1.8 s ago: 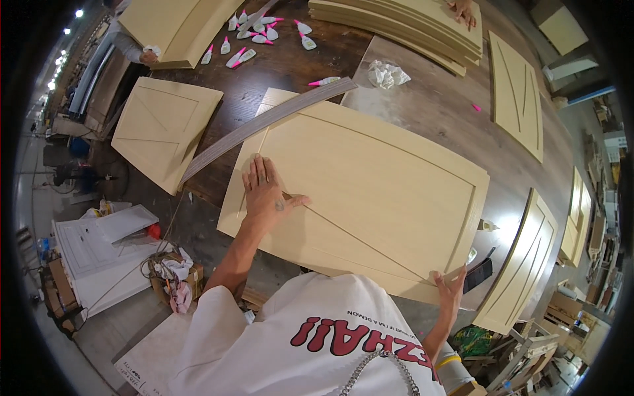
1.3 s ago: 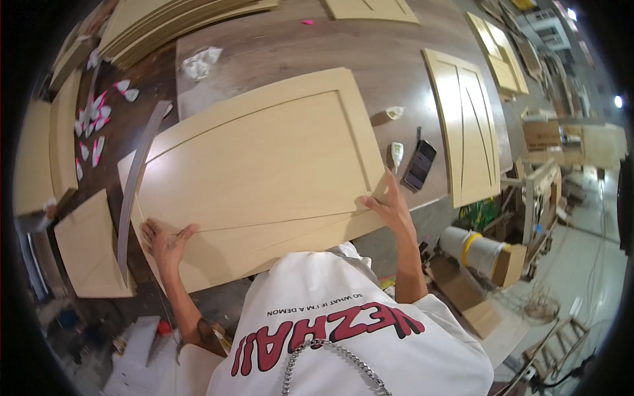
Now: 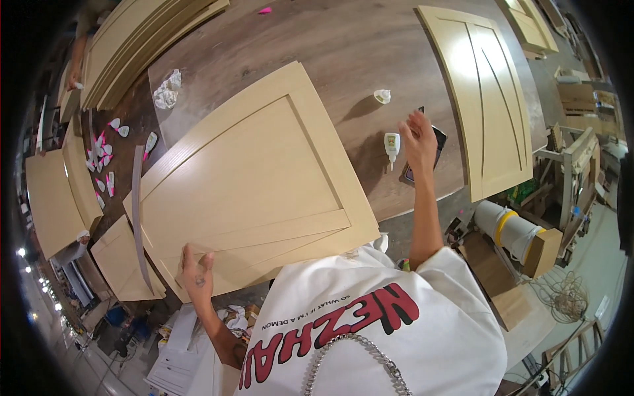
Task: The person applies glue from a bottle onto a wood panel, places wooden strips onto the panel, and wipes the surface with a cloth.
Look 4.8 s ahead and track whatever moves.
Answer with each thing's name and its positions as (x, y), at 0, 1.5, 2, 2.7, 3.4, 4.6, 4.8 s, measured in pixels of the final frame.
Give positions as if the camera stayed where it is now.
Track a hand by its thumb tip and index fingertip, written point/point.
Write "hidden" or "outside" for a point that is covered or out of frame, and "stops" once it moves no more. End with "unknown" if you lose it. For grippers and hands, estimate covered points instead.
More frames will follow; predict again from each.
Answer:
white glue bottle: (392, 147) (160, 235) (157, 242) (159, 243) (178, 227) (160, 242) (160, 241)
left hand: (210, 255)/(187, 245) (173, 274)/(172, 271) stops
right hand: (399, 124)/(411, 113) (174, 228)/(166, 217) (172, 235)/(165, 227) (173, 235)/(167, 230) (185, 226)/(191, 216) (169, 239)/(166, 232) (169, 238)/(167, 232)

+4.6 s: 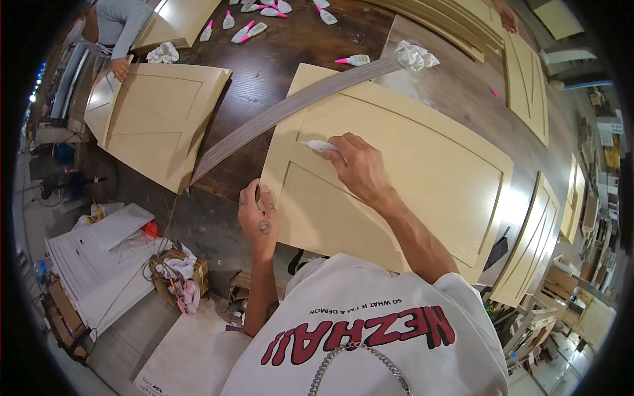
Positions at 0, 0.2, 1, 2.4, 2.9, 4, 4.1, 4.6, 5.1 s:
white glue bottle: (322, 147) (321, 144) (422, 178) (489, 237) stops
long pointed wooden strip: (287, 107) (287, 107) (287, 107) (420, 148) (508, 165) (436, 225) (431, 214) (444, 160) (443, 154)
left hand: (263, 188)/(257, 181) (264, 188)/(258, 182) (246, 145)/(233, 122) (428, 241)/(422, 184) (467, 257)/(464, 222) (413, 232)/(419, 207) (404, 221)/(412, 199) (403, 169)/(416, 147) (412, 160)/(426, 141)
right hand: (330, 153)/(333, 144) (328, 152)/(331, 145) (429, 187)/(426, 178) (501, 210)/(511, 203) (516, 208)/(544, 199) (443, 228)/(448, 209) (446, 226)/(455, 207) (493, 191)/(504, 181) (494, 187)/(506, 179)

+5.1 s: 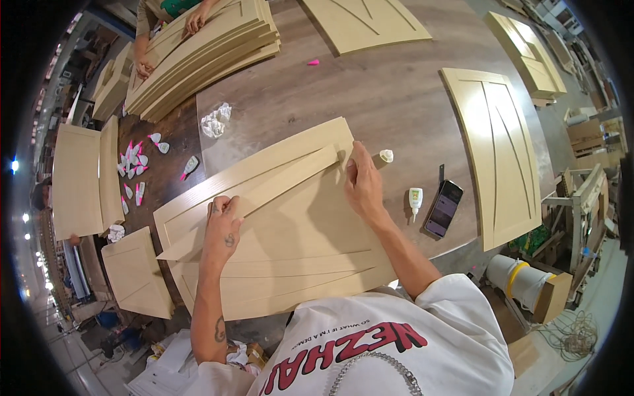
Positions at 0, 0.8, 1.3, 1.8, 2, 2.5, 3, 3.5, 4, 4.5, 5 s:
long pointed wooden strip: (254, 197) (254, 199) (254, 203) (256, 199) (258, 199) (260, 202) (253, 204) (266, 194) (264, 201) (266, 200) (256, 210)
left hand: (238, 222)/(237, 199) (238, 224)/(237, 202) (242, 226)/(241, 204) (248, 224)/(246, 203) (250, 222)/(248, 201) (260, 214)/(257, 195) (231, 237)/(214, 226) (235, 231)/(216, 224) (235, 233)/(215, 226) (236, 236)/(215, 227) (235, 261)/(198, 249)
right hand: (352, 162)/(357, 141) (352, 157)/(357, 144) (350, 139)/(351, 133) (325, 151)/(351, 135) (323, 153)/(354, 138) (339, 142)/(360, 130) (345, 136)/(371, 119) (363, 126)/(386, 112) (353, 133)/(383, 116) (361, 131)/(383, 117) (348, 136)/(372, 124)

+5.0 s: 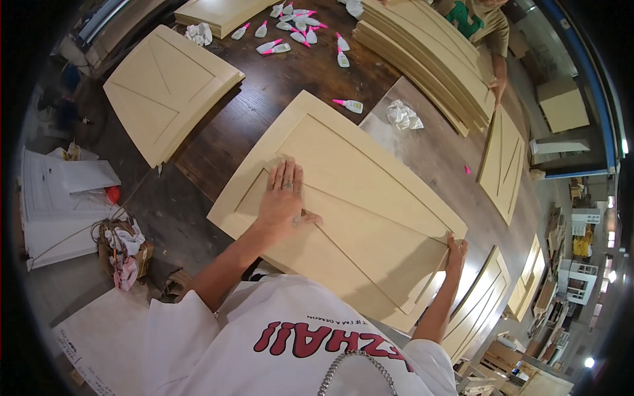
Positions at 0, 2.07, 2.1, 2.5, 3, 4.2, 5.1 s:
left hand: (320, 217)/(297, 167) (305, 220)/(285, 168) (305, 220)/(285, 168) (308, 219)/(289, 167) (308, 221)/(287, 168) (303, 218)/(283, 165) (248, 151)/(238, 138)
right hand: (451, 232)/(457, 237) (448, 233)/(450, 238) (448, 233)/(450, 238) (447, 233)/(450, 237) (446, 234)/(452, 238) (447, 235)/(451, 238) (397, 128)/(420, 119)

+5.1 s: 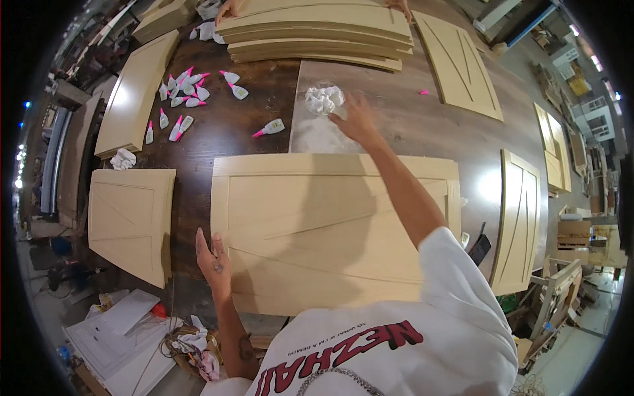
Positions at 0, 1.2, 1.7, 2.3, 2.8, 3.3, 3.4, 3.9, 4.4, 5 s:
crumpled white cloth: (324, 100) (397, 192) (247, 227) (230, 228) (238, 229) (258, 223) (244, 221) (403, 190) (461, 185) (453, 178)
left hand: (214, 236)/(202, 228) (226, 224)/(227, 236) (224, 224)/(231, 234) (222, 224)/(230, 231) (225, 224)/(231, 233) (222, 223)/(229, 230) (230, 225)/(233, 228) (218, 222)/(224, 227) stops
right hand: (329, 116)/(345, 91) (409, 198)/(405, 187) (268, 225)/(260, 219) (248, 229)/(242, 225) (258, 227)/(250, 225) (274, 223)/(267, 219) (262, 224)/(257, 221) (405, 190)/(409, 182) (460, 176)/(465, 169) (453, 185)/(449, 174)

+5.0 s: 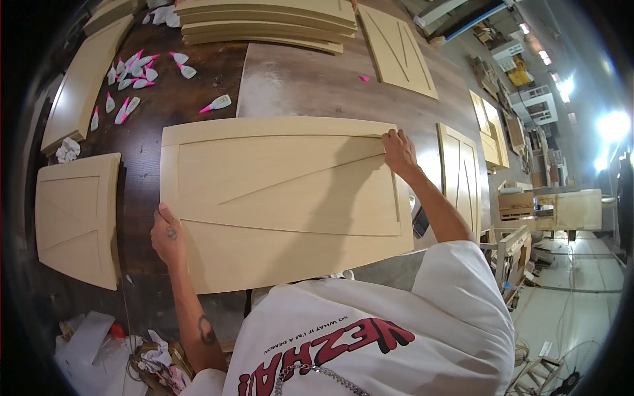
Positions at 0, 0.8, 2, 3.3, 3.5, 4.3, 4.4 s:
crumpled white cloth: (392, 139) (385, 148) (180, 205) (408, 226) (400, 225) (183, 209) (184, 209)
left hand: (161, 204)/(166, 212) (162, 207)/(165, 214) (168, 204)/(173, 212) (158, 206)/(162, 211) (160, 208)/(163, 217) (173, 206)/(174, 209) (176, 206)/(175, 208)
right hand: (391, 148)/(387, 139) (382, 152)/(385, 140) (187, 209)/(184, 197) (405, 231)/(407, 218) (405, 229)/(399, 219) (189, 204)/(178, 205) (188, 205)/(183, 203)

